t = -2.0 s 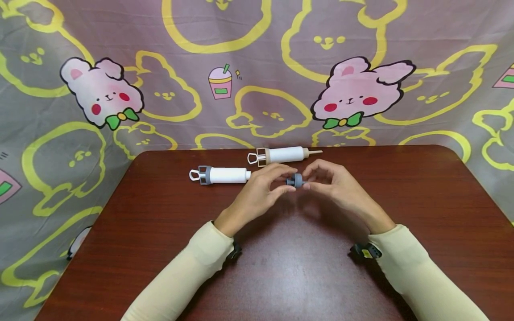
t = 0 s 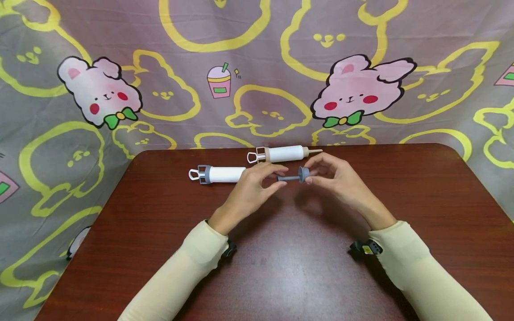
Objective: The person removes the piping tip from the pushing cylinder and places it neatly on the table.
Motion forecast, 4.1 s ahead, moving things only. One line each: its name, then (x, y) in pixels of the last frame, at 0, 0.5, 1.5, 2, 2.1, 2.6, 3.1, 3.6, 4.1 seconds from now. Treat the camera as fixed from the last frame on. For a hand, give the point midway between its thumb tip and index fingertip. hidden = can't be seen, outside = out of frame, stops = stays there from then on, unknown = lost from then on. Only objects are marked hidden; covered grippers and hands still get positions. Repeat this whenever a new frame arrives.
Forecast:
gray piping tip: (288, 178) (285, 179) (287, 179) (292, 177) (293, 176) (296, 176) (300, 175) stops
gray screw ring: (304, 175) (307, 173) (309, 173) (310, 173) (310, 174) (312, 175) (314, 175) stops
left hand: (287, 178) (283, 180) (286, 179) (290, 177) (291, 176) (294, 175) stops
right hand: (305, 173) (308, 172) (309, 171) (311, 172) (311, 172) (313, 173) stops

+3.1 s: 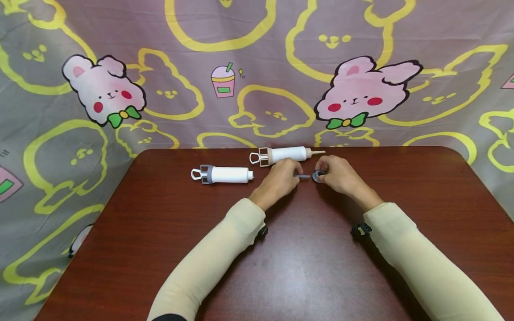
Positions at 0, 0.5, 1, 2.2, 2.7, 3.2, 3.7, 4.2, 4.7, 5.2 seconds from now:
left hand: (300, 177) (300, 176) (300, 178) (300, 178) (300, 178) (300, 177) (296, 174) (289, 175) (286, 177) (281, 172)
right hand: (318, 175) (319, 176) (319, 176) (319, 177) (319, 177) (320, 176) (323, 175) (325, 174) (327, 171) (326, 167)

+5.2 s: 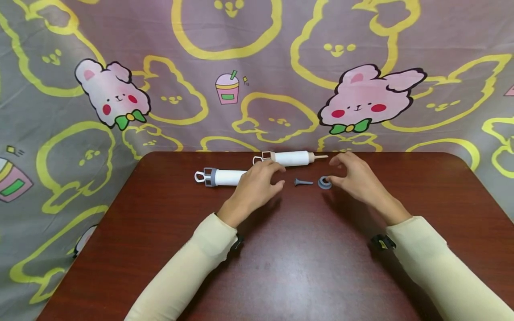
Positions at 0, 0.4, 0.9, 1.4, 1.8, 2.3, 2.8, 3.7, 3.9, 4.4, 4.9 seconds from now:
beige piping tip with screw ring: (315, 157) (315, 157) (315, 157) (315, 157) (315, 157) (315, 157) (315, 157) (315, 158) (317, 156) (323, 160) (324, 166)
left hand: (284, 177) (282, 172) (282, 167) (285, 161) (290, 159) (295, 158) (294, 157) (293, 157) (294, 155) (296, 159) (293, 168)
right hand: (329, 172) (328, 167) (325, 162) (319, 161) (316, 159) (313, 158) (311, 157) (311, 156) (312, 156) (317, 159) (318, 166)

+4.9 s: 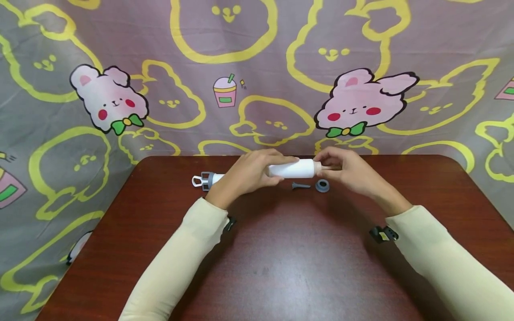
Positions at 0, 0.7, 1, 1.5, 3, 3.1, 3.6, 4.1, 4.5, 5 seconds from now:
white cylinder with beige plunger collar: (288, 169) (285, 177) (284, 179) (283, 180) (282, 183) stops
beige piping tip with screw ring: (320, 168) (321, 175) (320, 177) (320, 179) (318, 182) stops
left hand: (290, 170) (285, 179) (284, 182) (282, 185) stops
right hand: (314, 168) (314, 176) (312, 178) (312, 180) (311, 183) stops

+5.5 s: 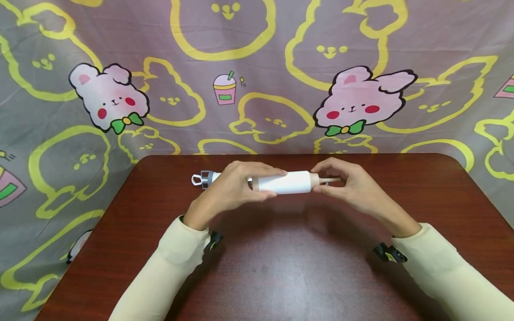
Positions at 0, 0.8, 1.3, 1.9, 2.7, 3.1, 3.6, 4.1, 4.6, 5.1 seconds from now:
white cylinder with beige plunger collar: (280, 183) (280, 184) (281, 185) (281, 184) (281, 185) (281, 185) (280, 185) (277, 185) (272, 185) (264, 189)
left hand: (280, 187) (280, 188) (281, 189) (281, 188) (280, 188) (279, 189) (279, 188) (277, 188) (271, 187) (262, 190)

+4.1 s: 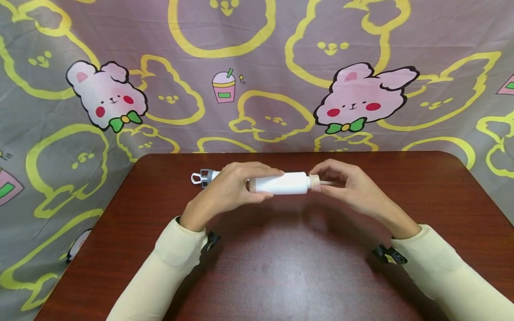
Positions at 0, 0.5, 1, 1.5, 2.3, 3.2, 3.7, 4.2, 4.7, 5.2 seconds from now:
white cylinder with beige plunger collar: (277, 184) (272, 184) (263, 188) (242, 199) (223, 201) stops
left hand: (277, 186) (271, 186) (262, 189) (241, 200) (222, 201) (222, 200) (222, 201) (222, 200) (222, 199) (227, 199)

